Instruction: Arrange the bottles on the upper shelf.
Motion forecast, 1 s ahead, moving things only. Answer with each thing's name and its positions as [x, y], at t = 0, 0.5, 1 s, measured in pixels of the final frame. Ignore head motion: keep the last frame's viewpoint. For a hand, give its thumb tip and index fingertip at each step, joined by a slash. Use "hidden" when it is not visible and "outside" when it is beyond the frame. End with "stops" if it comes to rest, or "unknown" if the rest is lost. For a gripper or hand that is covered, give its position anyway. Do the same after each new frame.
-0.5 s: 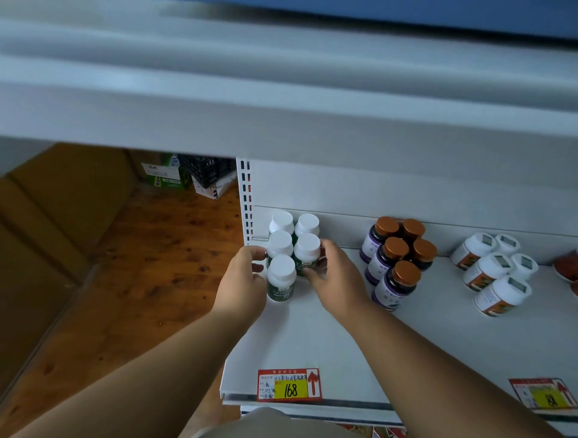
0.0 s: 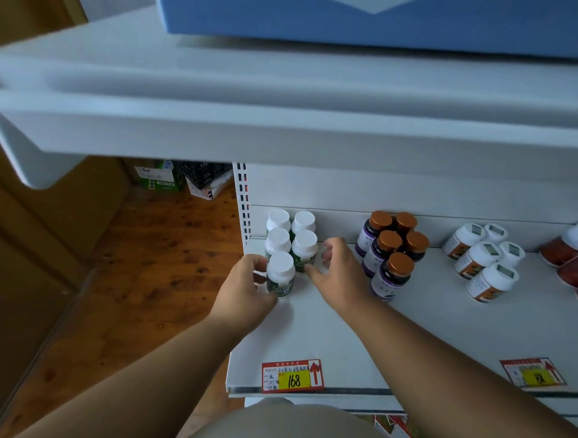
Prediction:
right hand: [306, 265]/[322, 247] [287, 285]/[291, 279] [290, 283]/[294, 275]

